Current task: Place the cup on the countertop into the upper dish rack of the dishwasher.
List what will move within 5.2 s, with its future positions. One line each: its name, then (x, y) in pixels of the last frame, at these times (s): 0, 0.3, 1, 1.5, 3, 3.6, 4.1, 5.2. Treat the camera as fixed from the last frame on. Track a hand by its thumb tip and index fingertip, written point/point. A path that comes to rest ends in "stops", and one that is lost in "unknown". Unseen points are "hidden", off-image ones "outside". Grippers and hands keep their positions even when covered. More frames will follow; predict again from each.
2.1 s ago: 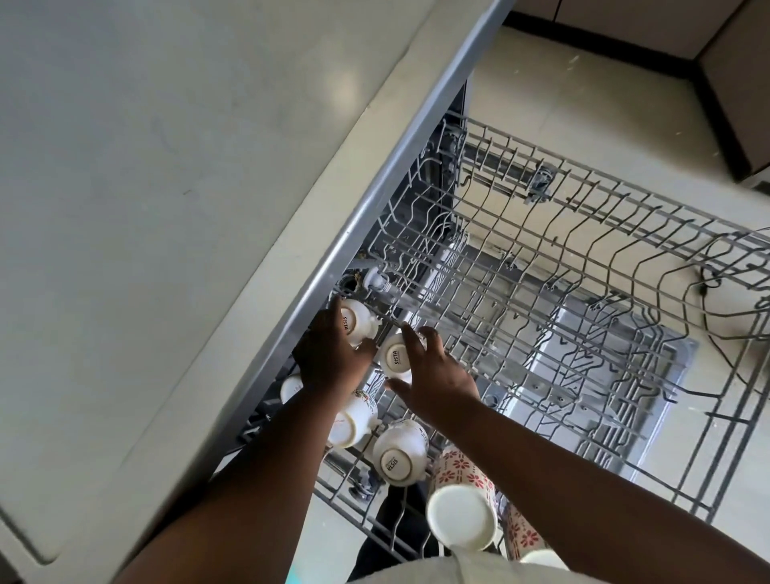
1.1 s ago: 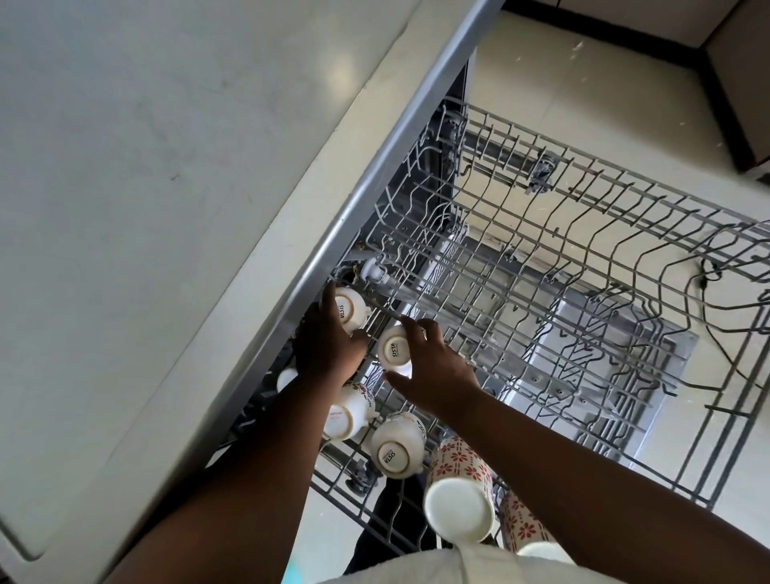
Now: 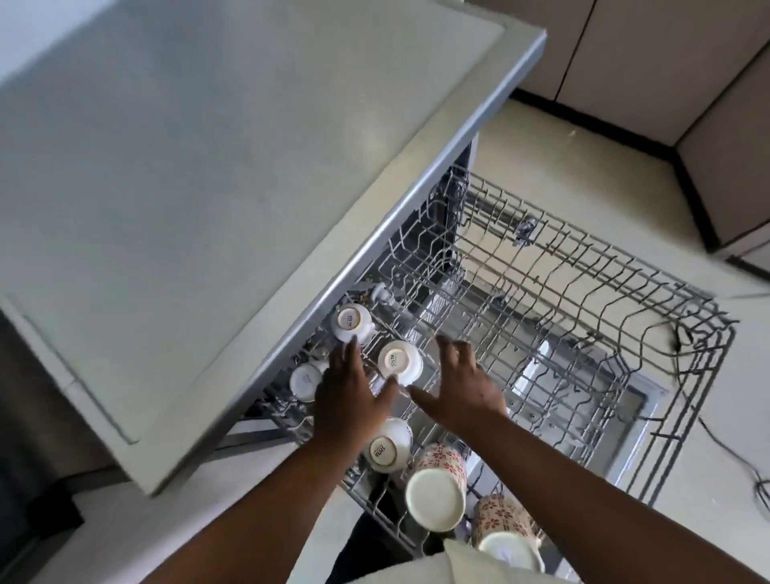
orange-stained cream teacup: hidden hidden outside outside outside outside (431, 455) (454, 397)
white teacup with reddish stain: hidden hidden outside outside hidden hidden (581, 507) (492, 429)
left hand: (395, 375)/(351, 332) (395, 450)/(379, 392) outside outside unknown
right hand: (405, 386)/(439, 328) (381, 411)/(417, 321) outside outside unknown

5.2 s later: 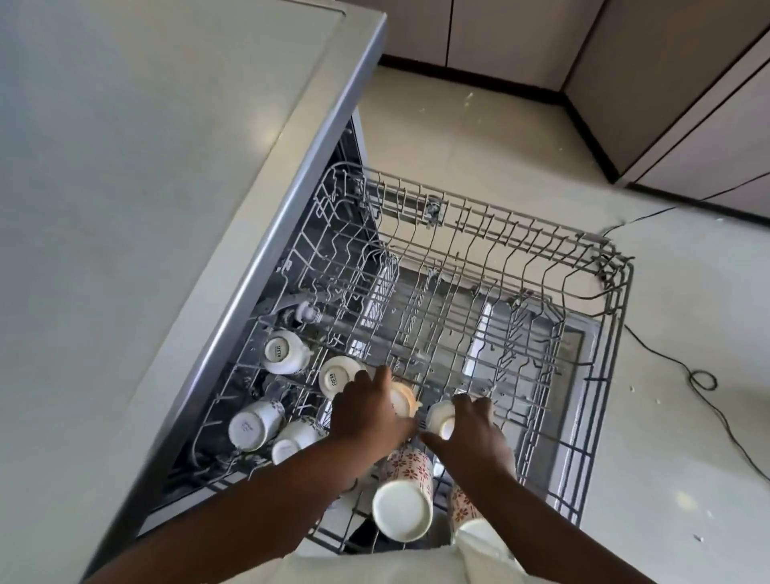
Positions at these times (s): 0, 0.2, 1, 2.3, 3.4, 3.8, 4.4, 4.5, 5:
left hand: (419, 413)/(385, 367) (428, 423)/(388, 376) (428, 411)/(398, 373) outside/(203, 566) unknown
right hand: (419, 431)/(454, 397) (417, 429)/(457, 396) (430, 437)/(462, 401) outside/(285, 491) outside outside outside outside unknown

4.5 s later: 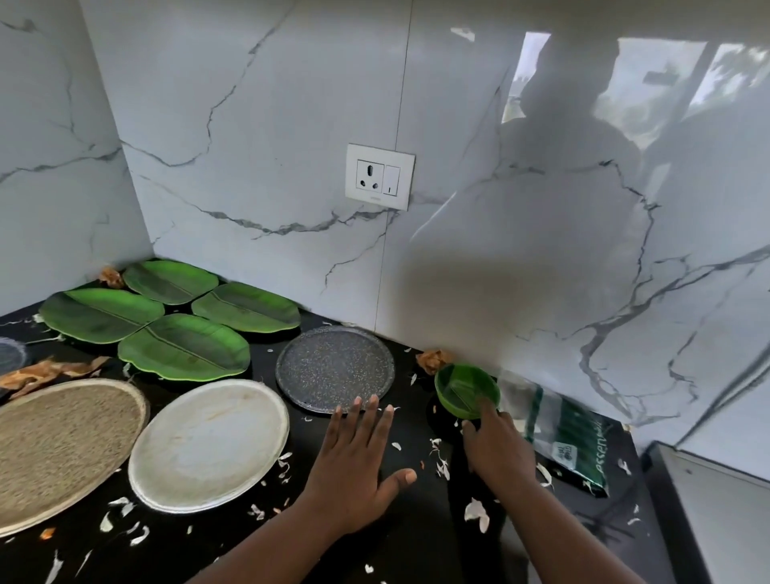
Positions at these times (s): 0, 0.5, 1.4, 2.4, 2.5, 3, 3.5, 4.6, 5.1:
small green bowl: (467, 391) (451, 421) hidden hidden hidden hidden hidden hidden hidden
left hand: (408, 470)/(380, 423) (404, 414)/(384, 395) unknown
right hand: (469, 416)/(478, 391) (449, 451)/(463, 427) unknown

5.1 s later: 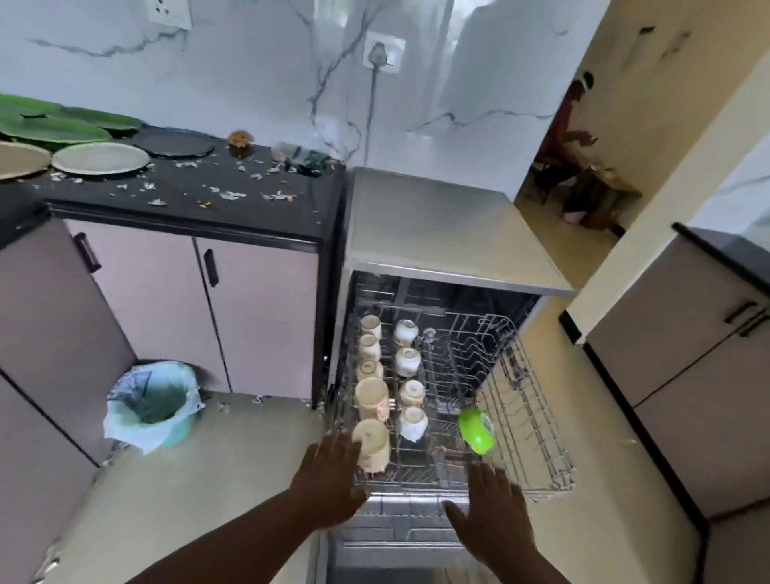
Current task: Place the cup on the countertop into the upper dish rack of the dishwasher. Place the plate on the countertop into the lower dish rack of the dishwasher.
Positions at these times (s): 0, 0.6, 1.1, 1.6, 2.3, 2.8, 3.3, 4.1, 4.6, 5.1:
upper wire dish rack: (448, 400) (448, 400) (448, 400) (441, 393) (433, 323) (430, 300) (430, 306) stops
left hand: (370, 483)/(357, 435) (414, 513)/(380, 482) (400, 484)/(397, 489) (408, 452)/(401, 453) (394, 356)/(402, 356) (397, 323)/(400, 322) (393, 359)/(390, 357) (431, 565)/(399, 509) outside/(320, 535) (50, 490)/(54, 463)
right hand: (445, 523)/(469, 502) (517, 520)/(535, 512) (517, 469)/(510, 497) (495, 427)/(478, 455) (480, 346)/(457, 351) (470, 312)/(450, 326) (451, 352)/(454, 357) outside/(451, 563) outside/(390, 545) (37, 471)/(144, 396)

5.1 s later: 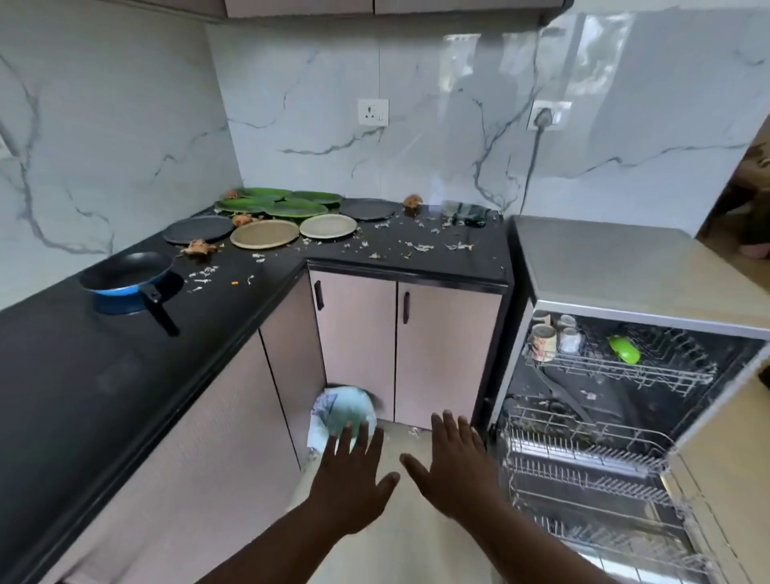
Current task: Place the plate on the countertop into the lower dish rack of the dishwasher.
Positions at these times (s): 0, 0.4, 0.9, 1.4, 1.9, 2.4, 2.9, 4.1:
small cream plate: (327, 225) (327, 225) (327, 225) (327, 225) (330, 230) (333, 228) (332, 221) (380, 231)
dark grey speckled plate: (367, 210) (367, 210) (367, 210) (367, 210) (367, 210) (368, 215) (369, 217) (455, 217)
left hand: (396, 465)/(375, 448) (388, 358)/(369, 341) (362, 261)/(338, 258) (330, 231)/(325, 240) (326, 222)/(324, 233) (333, 222)/(334, 225) (329, 210)/(329, 209) (351, 218)/(357, 218)
right hand: (402, 447)/(438, 404) (396, 350)/(423, 324) (372, 258)/(387, 248) (343, 219)/(360, 220) (368, 213)/(372, 214) (388, 209)/(396, 212) (390, 208)/(391, 212) (466, 230)/(468, 224)

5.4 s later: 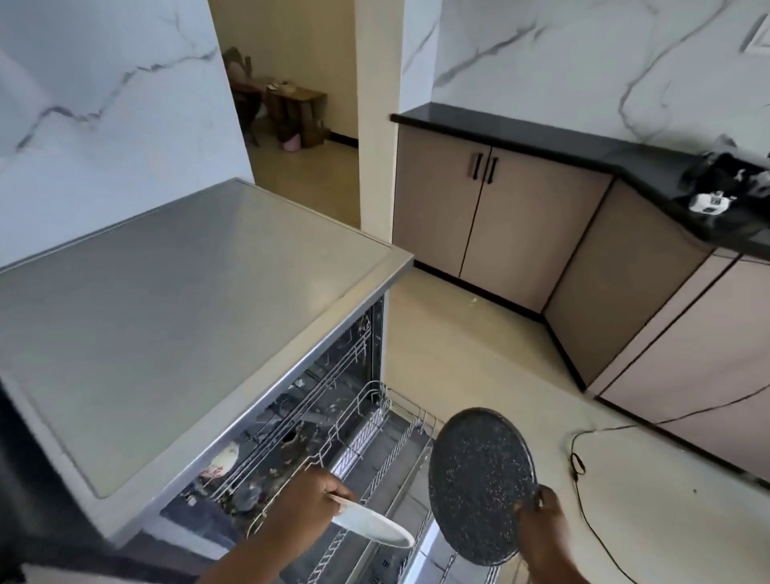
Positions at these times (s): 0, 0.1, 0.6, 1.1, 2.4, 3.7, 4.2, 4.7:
small cream plate: (371, 521) (372, 504) (384, 449) (396, 447) (400, 417) (392, 424) stops
dark grey speckled plate: (482, 485) (472, 466) (425, 396) (408, 389) (405, 402) (405, 402) (405, 402) hidden
left hand: (340, 503)/(356, 501) (342, 482)/(358, 481) (366, 434)/(374, 435) (380, 438)/(386, 431) (386, 419)/(378, 385) (368, 515)/(354, 484) outside unknown
right hand: (523, 509)/(522, 498) (509, 481)/(507, 466) (447, 407)/(445, 398) (431, 398)/(430, 389) (414, 432)/(418, 433) (369, 512)/(382, 491) outside outside

